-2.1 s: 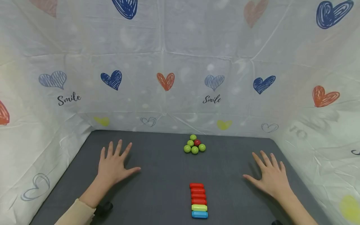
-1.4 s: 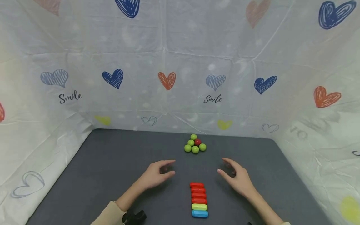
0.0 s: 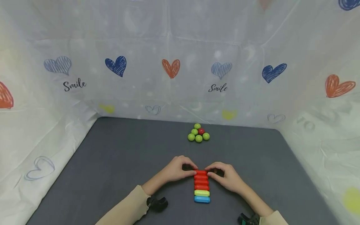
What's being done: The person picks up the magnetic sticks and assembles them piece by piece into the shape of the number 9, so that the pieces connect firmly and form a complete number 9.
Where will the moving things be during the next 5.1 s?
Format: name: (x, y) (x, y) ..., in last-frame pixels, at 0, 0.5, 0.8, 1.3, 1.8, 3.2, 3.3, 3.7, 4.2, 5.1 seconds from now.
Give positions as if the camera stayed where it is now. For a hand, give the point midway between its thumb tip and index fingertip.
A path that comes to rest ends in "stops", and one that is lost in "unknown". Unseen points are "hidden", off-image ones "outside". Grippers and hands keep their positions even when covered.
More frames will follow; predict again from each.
red magnetic stick: (201, 173) (201, 172) (201, 173) (200, 164) (198, 155) stops
green magnetic ball: (206, 136) (206, 136) (206, 136) (206, 136) (206, 136) (206, 136) (206, 136) (206, 137) (208, 138) (210, 154)
left hand: (196, 172) (197, 172) (198, 172) (196, 164) (194, 155) stops
right hand: (205, 173) (204, 173) (204, 173) (203, 165) (200, 156) (206, 139) (205, 139) (204, 139) (205, 138) (207, 155)

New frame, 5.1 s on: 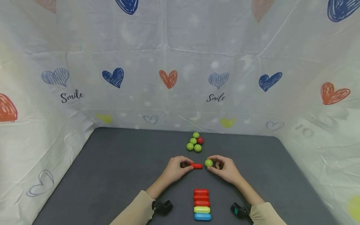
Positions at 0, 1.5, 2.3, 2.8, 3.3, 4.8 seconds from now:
green magnetic ball: (190, 146) (190, 146) (190, 146) (190, 147) (189, 149) (185, 164)
left hand: (192, 166) (189, 160) (190, 148) (190, 148) (188, 148) (185, 164)

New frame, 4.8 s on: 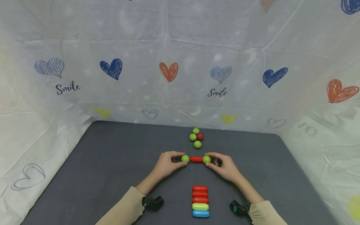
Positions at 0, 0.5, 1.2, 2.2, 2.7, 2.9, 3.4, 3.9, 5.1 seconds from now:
red magnetic stick: (200, 189) (200, 189) (200, 189) (200, 189) (200, 189) (200, 189) (199, 189) (198, 186) (177, 167)
left hand: (185, 159) (185, 159) (185, 159) (193, 167) (198, 188) (198, 189) (198, 190) (197, 186) (176, 169)

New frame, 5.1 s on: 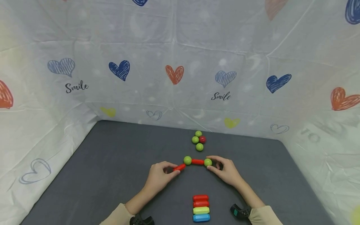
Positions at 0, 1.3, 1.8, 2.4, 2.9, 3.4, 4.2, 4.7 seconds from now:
red magnetic stick: (179, 168) (182, 167) (187, 170) stops
left hand: (178, 170) (181, 170) (188, 173) (188, 161) (191, 163) stops
right hand: (206, 164) (207, 163) (206, 164) (206, 163) (206, 163) (206, 163) (207, 153) (200, 147)

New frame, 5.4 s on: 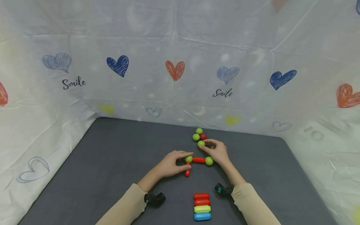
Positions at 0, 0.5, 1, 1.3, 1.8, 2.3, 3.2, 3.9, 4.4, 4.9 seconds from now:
red magnetic stick: (199, 160) (199, 160) (199, 160) (199, 160) (199, 160) (199, 160) (199, 160) (198, 157) (196, 153) (196, 153)
green magnetic ball: (209, 161) (209, 161) (209, 161) (209, 161) (209, 161) (209, 161) (209, 161) (208, 157) (206, 153) (205, 153)
green magnetic ball: (188, 159) (189, 159) (189, 158) (189, 158) (189, 158) (189, 158) (189, 158) (188, 156) (187, 151) (187, 151)
red magnetic stick: (188, 170) (188, 170) (188, 170) (188, 170) (188, 170) (188, 170) (188, 170) (188, 165) (187, 160) (186, 161)
green magnetic ball: (201, 144) (206, 146) (198, 173) (194, 181) (190, 181) (190, 180) (189, 179) (189, 176) (187, 170) (187, 170)
right hand: (200, 144) (205, 147) (198, 174) (193, 181) (190, 182) (188, 182) (188, 182) (189, 179) (190, 176) (201, 188)

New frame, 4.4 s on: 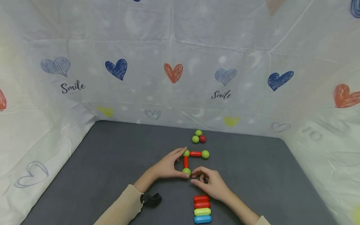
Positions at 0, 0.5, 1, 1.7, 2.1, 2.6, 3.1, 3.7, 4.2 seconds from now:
red magnetic stick: (201, 199) (201, 199) (202, 197) (202, 196) (202, 185) (200, 168) (199, 173) stops
right hand: (190, 178) (200, 190) (202, 196) (201, 195) (202, 186) (201, 169) (199, 174) stops

